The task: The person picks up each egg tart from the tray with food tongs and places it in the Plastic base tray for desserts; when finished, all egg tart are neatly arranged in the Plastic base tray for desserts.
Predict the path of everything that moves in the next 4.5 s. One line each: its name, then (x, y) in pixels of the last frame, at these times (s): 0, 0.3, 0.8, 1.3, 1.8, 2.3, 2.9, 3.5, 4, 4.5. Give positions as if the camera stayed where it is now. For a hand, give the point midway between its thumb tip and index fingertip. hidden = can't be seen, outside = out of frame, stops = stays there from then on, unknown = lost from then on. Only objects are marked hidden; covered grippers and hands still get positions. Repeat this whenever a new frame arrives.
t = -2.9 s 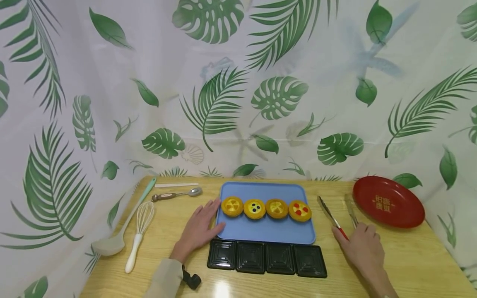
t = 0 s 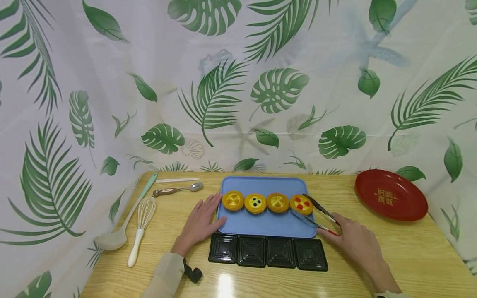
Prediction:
metal food tongs with red handles: (325, 221) (324, 221) (327, 219) (317, 217) (291, 219) (260, 241) (251, 252) (252, 251) (257, 246) (271, 230)
egg tart with red fruit topping: (301, 205) (301, 206) (303, 203) (292, 200) (265, 205) (232, 234) (224, 246) stops
right hand: (323, 218) (324, 218) (326, 215) (319, 214) (295, 216) (266, 234) (258, 245) (257, 244) (262, 238) (276, 225)

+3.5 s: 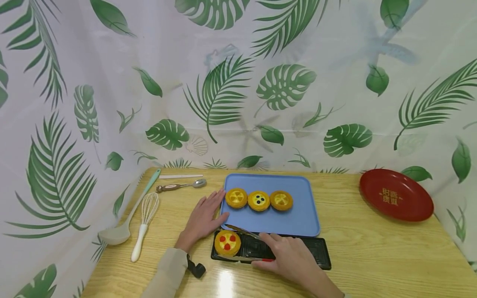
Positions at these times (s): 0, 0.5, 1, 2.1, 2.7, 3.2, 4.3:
metal food tongs with red handles: (255, 248) (260, 244) (274, 228) (306, 211) (305, 212) (306, 213) (310, 210)
right hand: (261, 242) (265, 236) (279, 222) (308, 208) (308, 208) (308, 208) (312, 206)

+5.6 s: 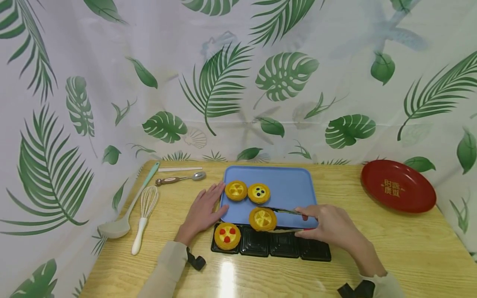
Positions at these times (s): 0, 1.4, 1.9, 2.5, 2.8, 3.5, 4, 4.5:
metal food tongs with red handles: (291, 221) (285, 234) (290, 216) (291, 207) (285, 208) (280, 210) (280, 209) (285, 205)
egg tart with yellow-green fruit slices: (263, 219) (255, 238) stops
right hand: (297, 218) (289, 227) (292, 213) (294, 205) (290, 204) (286, 207) (286, 207) (290, 203)

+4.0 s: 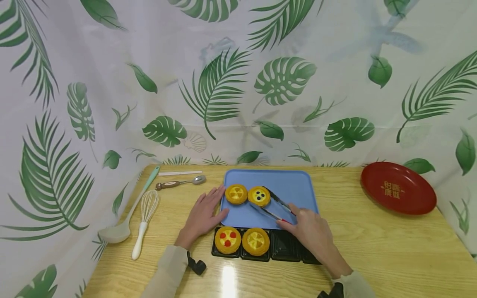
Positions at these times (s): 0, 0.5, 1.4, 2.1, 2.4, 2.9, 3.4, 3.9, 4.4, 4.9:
metal food tongs with red handles: (280, 212) (285, 208) (304, 215) (311, 227) (319, 249) (314, 261) (316, 260) (308, 239) (284, 212) (264, 202)
egg tart with blueberries: (259, 196) (263, 192) (282, 196) (285, 207) (290, 228) (286, 241) stops
right hand: (286, 210) (290, 206) (308, 211) (314, 225) (321, 244) (318, 256) (318, 254) (313, 241) (291, 217) (271, 204)

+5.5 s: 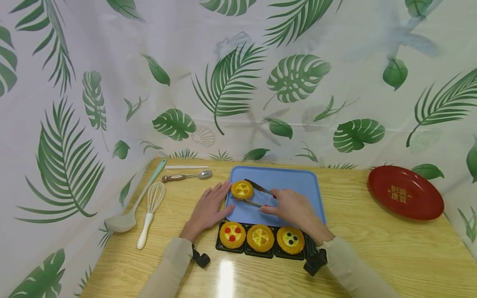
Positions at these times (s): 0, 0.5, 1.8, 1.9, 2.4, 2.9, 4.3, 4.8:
metal food tongs with red handles: (266, 199) (265, 199) (269, 199) (270, 199) (279, 202) (292, 206) (347, 244) (354, 272)
egg tart with orange fruit chunks: (242, 190) (242, 190) (246, 190) (247, 190) (254, 191) (266, 192) (320, 221) (325, 244)
right hand: (272, 201) (270, 201) (273, 200) (275, 201) (281, 200) (295, 209) (347, 243) (354, 269)

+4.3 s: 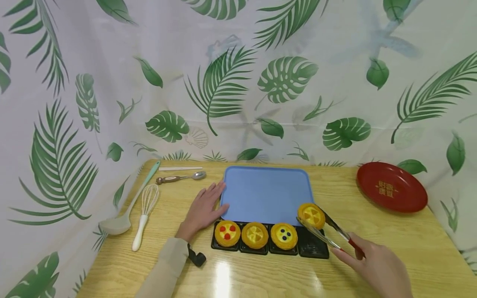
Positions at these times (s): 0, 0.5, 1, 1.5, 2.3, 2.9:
metal food tongs with red handles: (338, 238) (345, 264) (344, 266) (344, 266) (358, 223) (342, 208)
egg tart with orange fruit chunks: (312, 217) (317, 239) stops
right hand: (337, 237) (344, 262) (342, 264) (342, 261) (356, 231) (341, 208)

